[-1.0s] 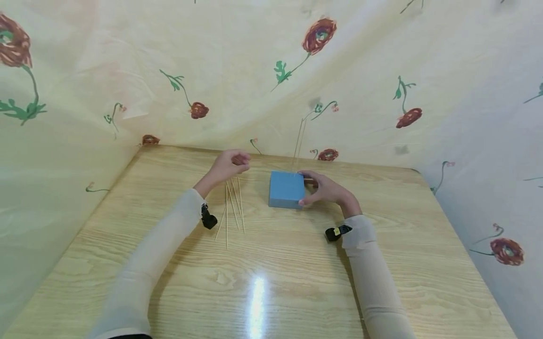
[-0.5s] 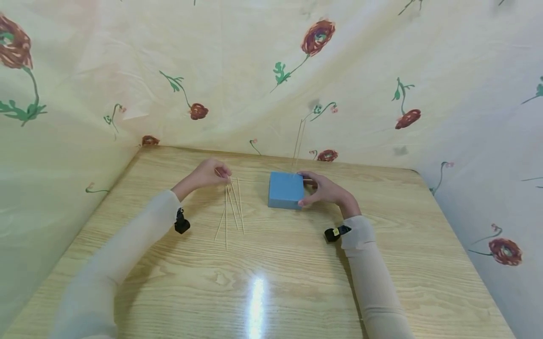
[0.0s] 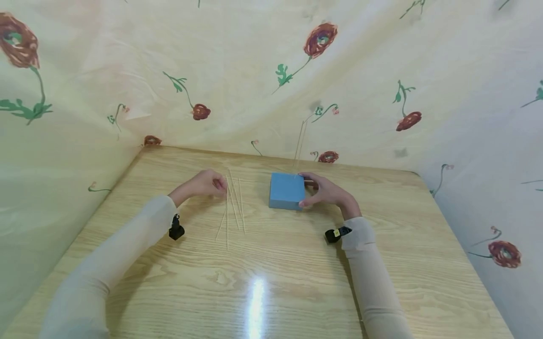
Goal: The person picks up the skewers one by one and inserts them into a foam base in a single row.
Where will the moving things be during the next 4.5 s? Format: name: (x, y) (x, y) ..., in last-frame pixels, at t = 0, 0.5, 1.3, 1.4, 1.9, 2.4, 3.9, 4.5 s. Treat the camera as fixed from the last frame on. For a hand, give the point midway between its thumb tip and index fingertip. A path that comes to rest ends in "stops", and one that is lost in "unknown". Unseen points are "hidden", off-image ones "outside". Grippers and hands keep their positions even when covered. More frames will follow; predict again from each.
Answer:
thin wooden skewer: (224, 215) (225, 212) (218, 210) (217, 210) (213, 209) (204, 199) (202, 193) (209, 183)
thin wooden skewer: (227, 216) (227, 211) (221, 210) (220, 210) (216, 209) stops
left hand: (234, 194) (236, 200) (235, 198) (234, 198) (231, 196) (224, 194) (223, 188) (225, 178)

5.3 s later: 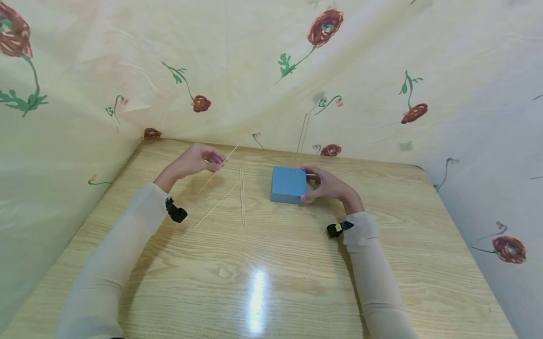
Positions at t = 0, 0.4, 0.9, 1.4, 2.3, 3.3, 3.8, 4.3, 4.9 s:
thin wooden skewer: (217, 169) (225, 166) (240, 163) (257, 157) (281, 151) (293, 140) stops
left hand: (231, 165) (240, 160) (257, 151) (272, 146) (294, 138) (304, 138) stops

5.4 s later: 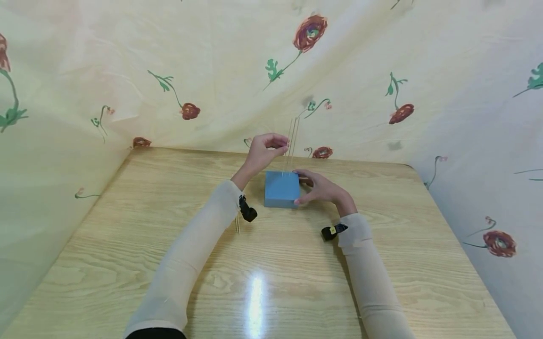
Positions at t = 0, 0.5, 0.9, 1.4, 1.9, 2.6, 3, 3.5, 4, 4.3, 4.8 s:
left hand: (297, 145) (298, 145) (298, 146) (298, 145) (298, 146) (298, 145) (296, 145) (287, 146) (272, 154) (260, 161) (242, 177)

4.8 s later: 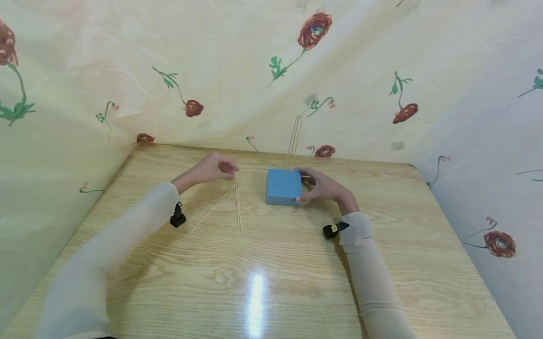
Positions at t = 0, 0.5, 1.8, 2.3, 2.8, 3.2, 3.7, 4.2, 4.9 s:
thin wooden skewer: (212, 208) (212, 208) (209, 202) (206, 198) (206, 196) (207, 196) (211, 193) (216, 189) (226, 176)
left hand: (244, 175) (232, 188) (225, 196) (222, 194) (220, 195) (222, 193) (227, 190) (230, 182) (238, 170)

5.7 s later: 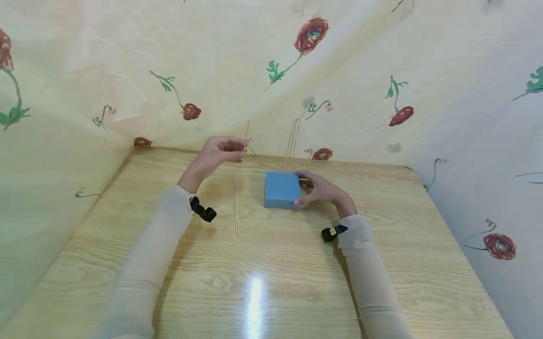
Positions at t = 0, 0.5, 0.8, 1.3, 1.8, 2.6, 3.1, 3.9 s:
thin wooden skewer: (245, 150) (262, 142) (271, 142) (278, 144) (283, 146) (284, 148) stops
left hand: (254, 150) (272, 143) (280, 142) (288, 143) (292, 144) (293, 146) (294, 147) (295, 150)

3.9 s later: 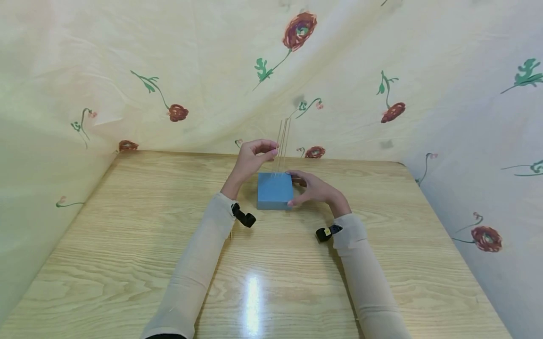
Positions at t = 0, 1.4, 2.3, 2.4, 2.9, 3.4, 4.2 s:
left hand: (286, 149) (286, 149) (283, 148) (283, 147) (274, 149) (254, 158) (232, 184)

